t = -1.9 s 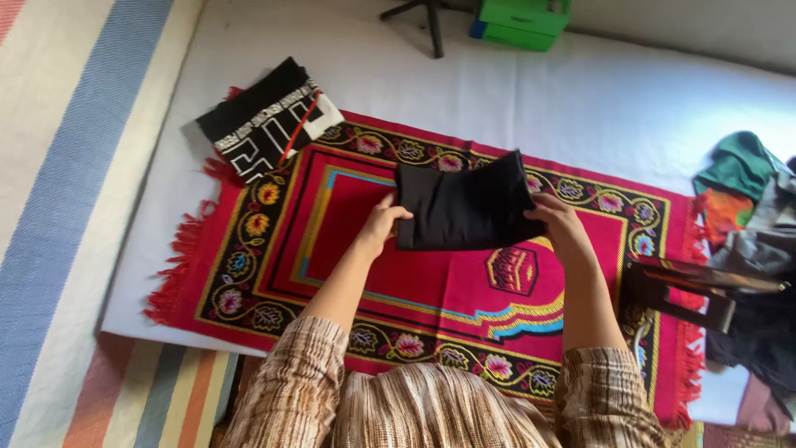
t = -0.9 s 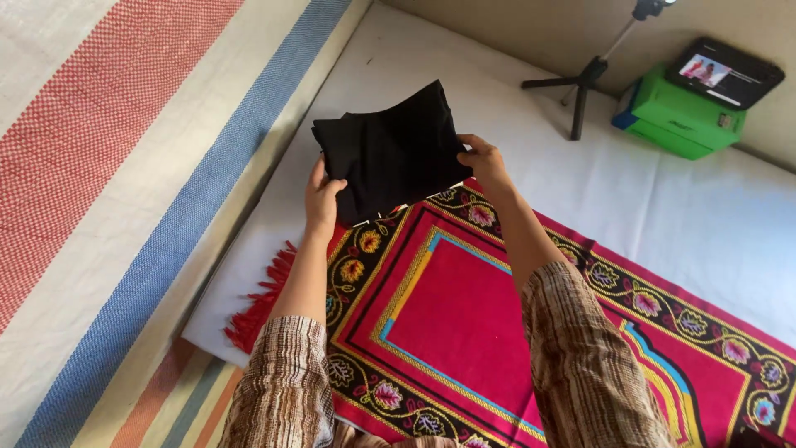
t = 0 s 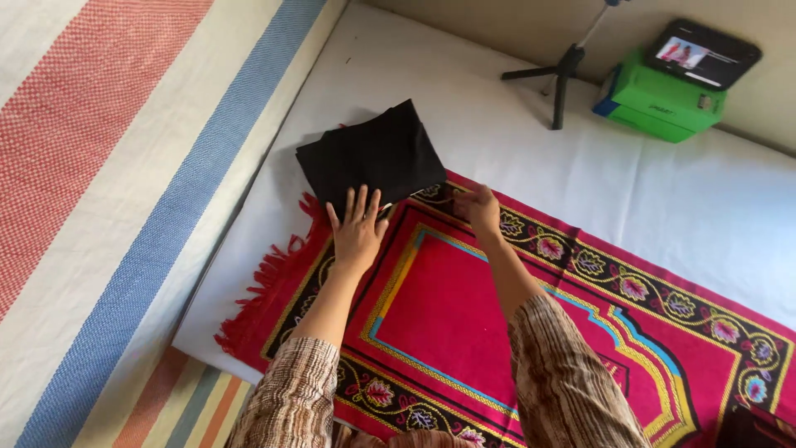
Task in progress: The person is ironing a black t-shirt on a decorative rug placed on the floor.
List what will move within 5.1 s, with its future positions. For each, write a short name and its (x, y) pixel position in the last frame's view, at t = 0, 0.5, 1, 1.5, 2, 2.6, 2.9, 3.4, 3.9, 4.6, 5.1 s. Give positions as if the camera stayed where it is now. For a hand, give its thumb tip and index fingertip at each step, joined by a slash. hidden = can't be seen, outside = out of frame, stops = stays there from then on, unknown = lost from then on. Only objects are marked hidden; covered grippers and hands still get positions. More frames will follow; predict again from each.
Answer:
folded plain black garment: (371, 159) (387, 178) stops
left hand: (385, 220)/(376, 190) (412, 274)/(411, 243) (504, 361)/(519, 337) (527, 372)/(538, 349) (545, 376)/(558, 353) (546, 375)/(556, 354) (544, 379)/(552, 359) (547, 375)/(554, 357) (548, 370)/(556, 353) (543, 356)/(549, 337) (609, 359)/(632, 333)
right hand: (467, 195)/(466, 189) (561, 302)/(559, 289) (619, 375)/(623, 362) (743, 421)/(753, 408) outside outside outside outside outside outside outside

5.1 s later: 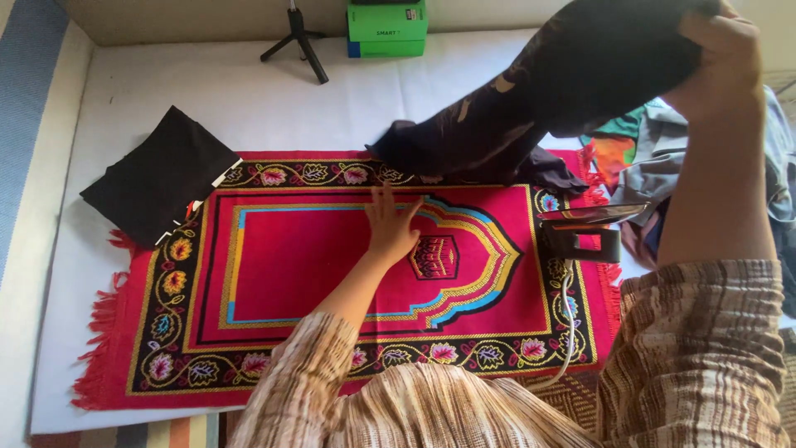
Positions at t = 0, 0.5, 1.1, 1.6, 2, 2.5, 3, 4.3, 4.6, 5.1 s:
black t-shirt with white characters: (547, 93) (587, 142) (424, 181) (392, 174) (399, 156) (398, 138) (381, 148) outside (359, 98) (382, 157)
left hand: (417, 231)/(419, 201) (429, 227)/(439, 224) (342, 254)/(346, 243) (329, 259)/(327, 257) (311, 239)/(316, 238) (291, 204)/(299, 200) (242, 193)/(246, 197) outside (187, 177)/(204, 190) (269, 267)/(275, 267)
right hand: (685, 31)/(663, 14) (761, 60)/(731, 53) (520, 46)/(532, 5) (492, 200)/(502, 208) (501, 126)/(517, 102) (463, 195)/(459, 187) (506, 181)/(505, 174) (689, 41)/(679, 26) (610, 149)/(605, 141) (532, 224)/(523, 214)

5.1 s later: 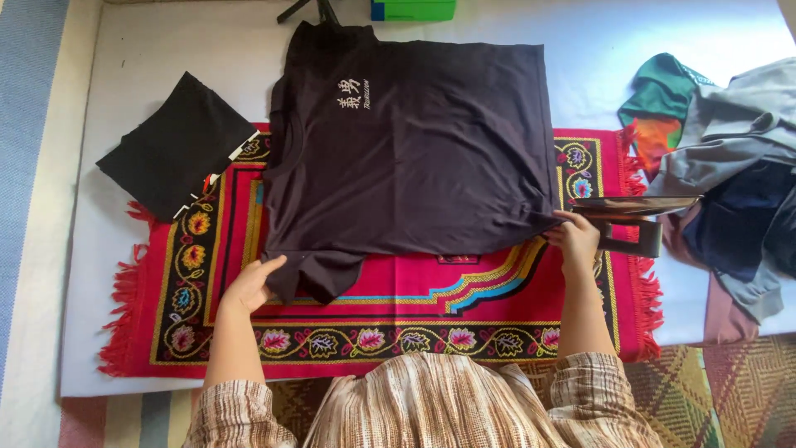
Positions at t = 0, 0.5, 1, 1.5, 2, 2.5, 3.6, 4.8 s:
black t-shirt with white characters: (410, 156) (414, 166) (417, 181) (422, 178) (418, 176) (415, 177) (417, 174) (419, 167)
left hand: (283, 258)/(290, 257) (266, 276)/(272, 266) (286, 308)/(285, 308) (274, 193)/(271, 197) (262, 182)/(251, 182) (263, 142)/(256, 144) (356, 195)/(340, 168) (392, 230)/(387, 202)
right hand: (566, 223)/(557, 211) (596, 247)/(601, 238) (584, 280)/(591, 269) (494, 221)/(505, 201) (476, 217)/(489, 195) (475, 220)/(487, 197) (483, 188)/(507, 164) (522, 222)/(537, 209)

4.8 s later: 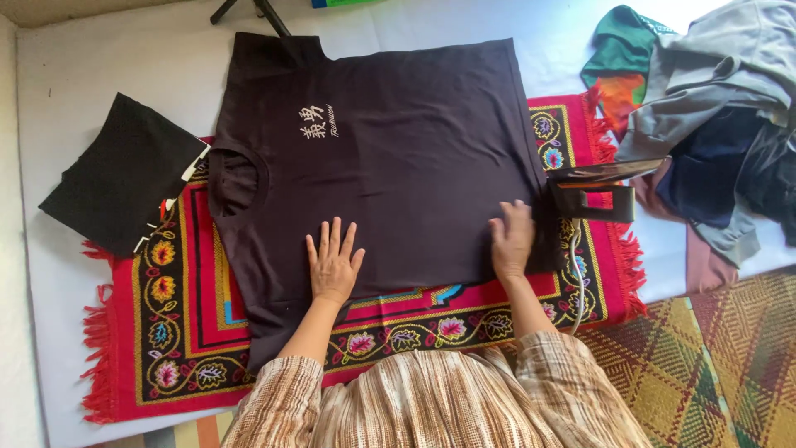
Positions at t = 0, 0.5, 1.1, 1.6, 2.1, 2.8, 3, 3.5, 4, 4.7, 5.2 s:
clothes iron: (599, 188) (599, 183) (515, 192) (396, 245) (384, 196) (465, 187) (470, 219) (520, 207) (550, 198) (493, 225) (448, 233)
left hand: (363, 250)/(353, 223) (362, 251)/(352, 224) (358, 256)/(332, 226) (357, 264)/(328, 224) (354, 263)/(327, 223) (352, 260)/(324, 220) (351, 259)/(324, 222) stops
right hand: (496, 220)/(509, 205) (596, 194)/(608, 194) (524, 177)/(526, 173) (404, 230)/(411, 221) (399, 186)/(409, 158) (476, 174)/(496, 148) (483, 208)/(499, 178) (526, 195)/(548, 169) (558, 186)/(579, 160) (505, 214)/(505, 181) (451, 225)/(471, 208)

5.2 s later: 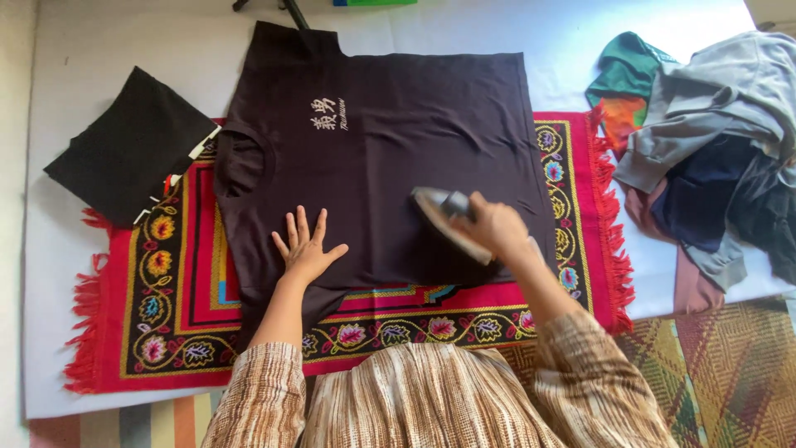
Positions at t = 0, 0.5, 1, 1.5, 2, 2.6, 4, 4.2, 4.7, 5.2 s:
clothes iron: (453, 221) (408, 218) (373, 215) (336, 214) (304, 219) (341, 213) (451, 228) (512, 213) (466, 244) (516, 196)
left hand: (346, 248)/(323, 210) (331, 238)/(311, 210) (246, 233)/(226, 220) (237, 237)/(229, 240) (234, 237)/(229, 241) (221, 230)/(218, 236) (336, 226)/(316, 200) (350, 231)/(325, 204) (351, 235)/(327, 209) (352, 237)/(327, 211)
right hand: (454, 218)/(474, 204) (406, 212)/(430, 207) (370, 209)/(393, 201) (331, 208)/(356, 201) (295, 214)/(319, 205) (337, 205)/(364, 198) (454, 223)/(477, 224) (516, 208)/(534, 209) (468, 240)/(493, 237) (517, 191)/(537, 190)

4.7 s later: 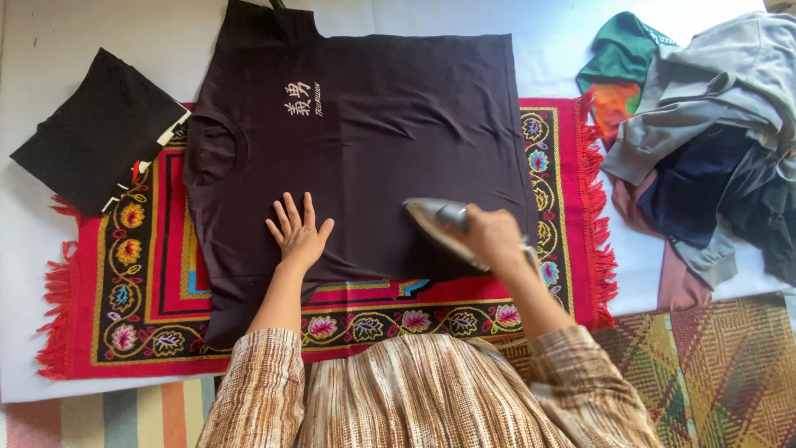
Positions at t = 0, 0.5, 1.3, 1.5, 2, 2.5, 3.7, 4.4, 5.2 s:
clothes iron: (446, 229) (499, 180) (496, 192) (478, 221) (492, 188) (514, 184) (434, 212) (370, 224) (319, 235)
left hand: (330, 220)/(305, 193) (332, 222)/(306, 195) (332, 219)/(307, 193) (332, 221)/(308, 193) (332, 220)/(307, 193) (333, 222)/(307, 194) (327, 224)/(303, 195) (283, 240)/(266, 214) (221, 256)/(196, 239)
right hand: (449, 225)/(474, 222) (499, 175)/(519, 175) (502, 184)/(522, 186) (483, 210)/(507, 214) (494, 179)/(517, 182) (517, 175)/(535, 177) (435, 203)/(461, 203) (373, 225)/(394, 214) (320, 242)/(341, 226)

